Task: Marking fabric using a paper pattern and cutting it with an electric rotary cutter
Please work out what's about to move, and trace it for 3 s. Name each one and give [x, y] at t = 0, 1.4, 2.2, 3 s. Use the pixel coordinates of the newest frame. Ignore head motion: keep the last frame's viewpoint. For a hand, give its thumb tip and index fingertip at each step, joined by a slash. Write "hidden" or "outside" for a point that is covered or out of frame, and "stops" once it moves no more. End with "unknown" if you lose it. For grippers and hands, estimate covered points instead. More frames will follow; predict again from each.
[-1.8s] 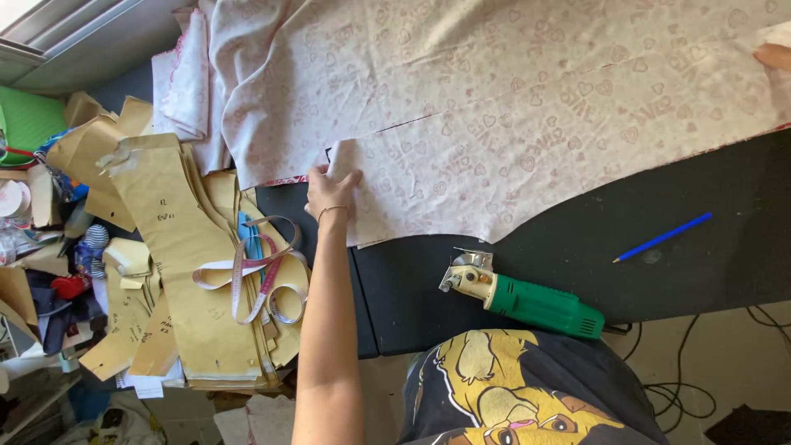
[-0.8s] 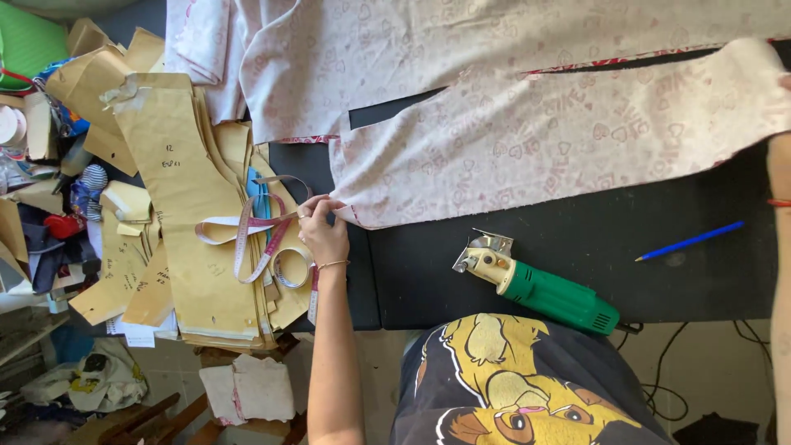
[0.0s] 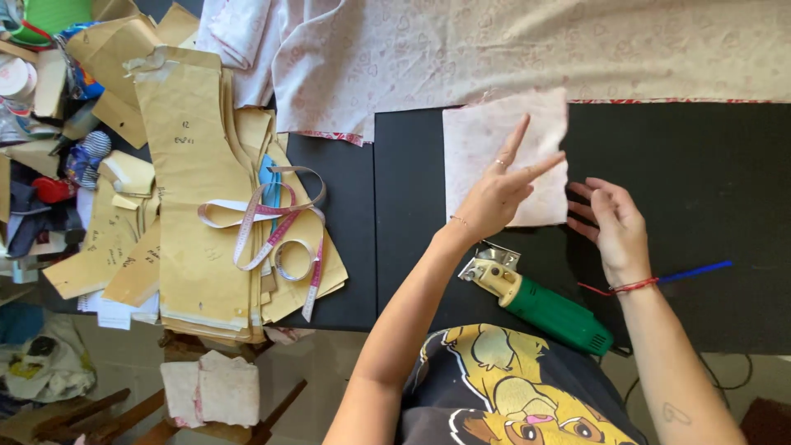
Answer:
cut pink fabric piece: [504, 155] [226, 412] [233, 379] [233, 379]
left hand: [525, 185]/[560, 160] outside [287, 363]/[291, 351] [362, 223]/[362, 206]
right hand: [598, 193]/[589, 180] [239, 370]/[231, 351] [257, 371]/[254, 355] [669, 223]/[681, 207]

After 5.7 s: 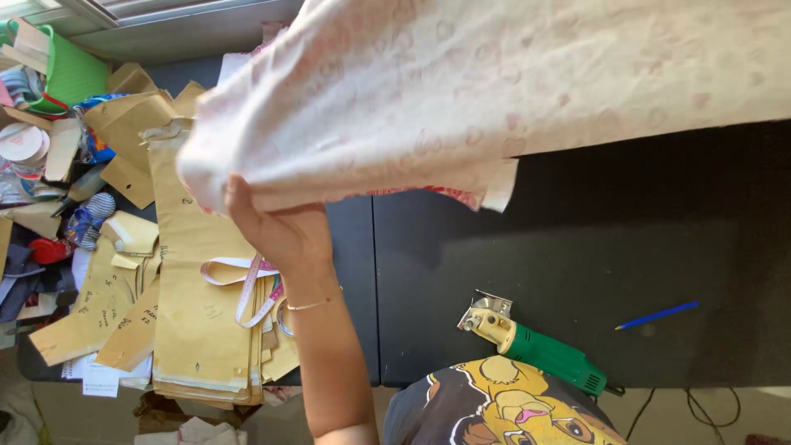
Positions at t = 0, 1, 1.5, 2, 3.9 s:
large pink printed fabric sheet: [507, 87] [606, 169] [606, 167] [567, 177] [583, 169]
left hand: [220, 179]/[228, 142] [375, 271]/[361, 259] [370, 266]/[353, 263] [368, 267]/[351, 263] [367, 269]/[354, 270]

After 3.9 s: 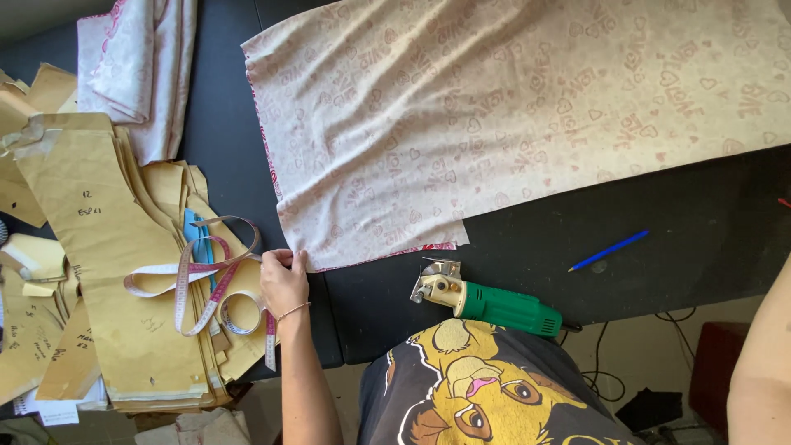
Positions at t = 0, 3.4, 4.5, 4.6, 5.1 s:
large pink printed fabric sheet: [507, 111] [505, 104] [462, 102] [420, 124] [431, 117]
left hand: [301, 253]/[287, 257] [310, 243]/[301, 240] [307, 256]/[291, 245] [313, 233]/[310, 216] [345, 169]/[311, 145]

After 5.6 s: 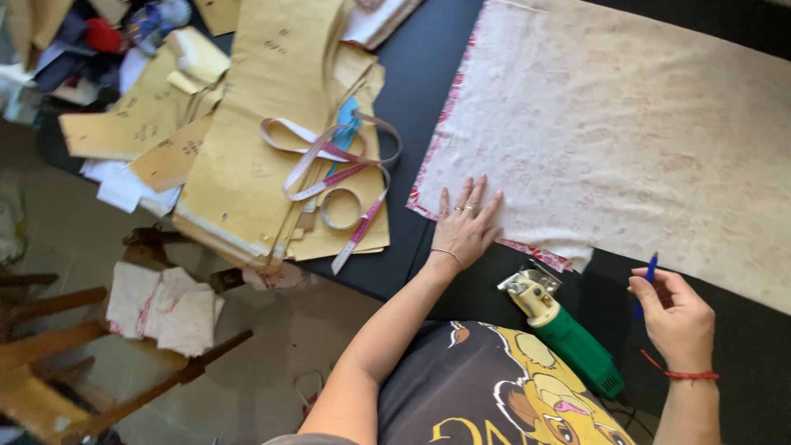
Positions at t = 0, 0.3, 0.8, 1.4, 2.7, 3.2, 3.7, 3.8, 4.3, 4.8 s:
large pink printed fabric sheet: [618, 148] [618, 148] [618, 148] [618, 148] [689, 168] [588, 142] stops
blue pen: [646, 282] [617, 270] [602, 277] [685, 296] [718, 283] [673, 287] [670, 284] [667, 286] [677, 290] [673, 281]
brown paper pattern piece: [262, 111] [262, 111] [262, 111] [262, 111] [262, 111] [262, 111] [262, 111] [262, 111] [260, 98] [249, 61]
left hand: [499, 230]/[500, 193] [439, 237]/[441, 233] [357, 220]/[355, 217] [421, 200]/[421, 193] [422, 196]/[414, 192] [346, 120]/[333, 111] [356, 113]/[341, 107] [352, 107]/[339, 100] [300, 102]/[306, 91] [216, 0]/[194, 20]
right hand: [637, 282]/[637, 275] [609, 259]/[616, 264] [591, 269]/[598, 269] [673, 296]/[666, 294] [714, 281]/[718, 274] [659, 272]/[656, 274] [654, 270]/[650, 270] [652, 271]/[647, 270] [659, 273]/[657, 271] [654, 265]/[652, 263]

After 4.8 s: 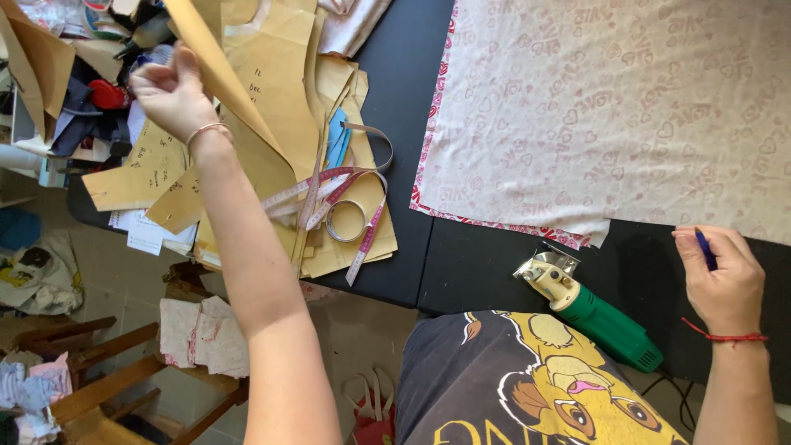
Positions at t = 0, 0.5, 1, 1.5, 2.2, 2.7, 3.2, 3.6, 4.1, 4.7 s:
blue pen: [706, 250] [640, 229] [702, 217] [684, 214] [733, 220] [728, 236] [731, 243] [744, 253] outside outside
brown paper pattern piece: [235, 99] [562, 115] [586, 155] [623, 154] [643, 170] [638, 178] [634, 176] [640, 192] [696, 157] [605, 101]
left hand: [190, 50]/[174, 74] [602, 158]/[565, 144] [603, 170]/[574, 160] [648, 189]/[629, 186] [438, 198]/[427, 208] [471, 213]/[423, 160] [424, 191]/[424, 171] [460, 182]/[451, 164] [440, 157]/[470, 139] [457, 120]/[447, 116]
right hand: [683, 234]/[680, 232] [642, 172]/[655, 184] [670, 185]/[676, 199] [678, 166]/[657, 203] [707, 187]/[728, 214] [715, 205]/[724, 240] [714, 213]/[723, 249] [719, 222]/[732, 272] outside [780, 135]/outside

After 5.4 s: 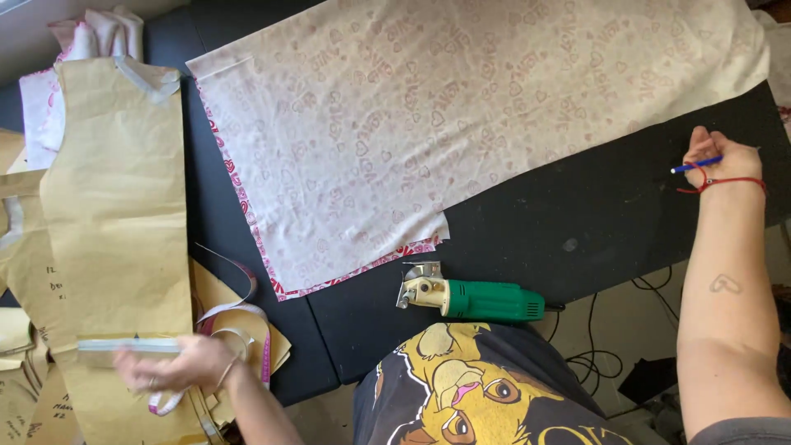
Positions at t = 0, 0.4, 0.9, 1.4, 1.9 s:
large pink printed fabric sheet: [470, 105] [456, 105] [460, 116] [457, 123] [454, 118]
blue pen: [698, 164] [679, 124] [677, 122] [697, 104] [671, 119]
left hand: [182, 349]/[129, 358] [290, 259]/[255, 256] [294, 260]/[259, 268] [295, 261]/[270, 272] [295, 261]/[272, 276]
right hand: [714, 134]/[715, 130] [696, 76]/[699, 83] [698, 74]/[697, 87] [688, 89]/[703, 94] [679, 83]/[685, 92]

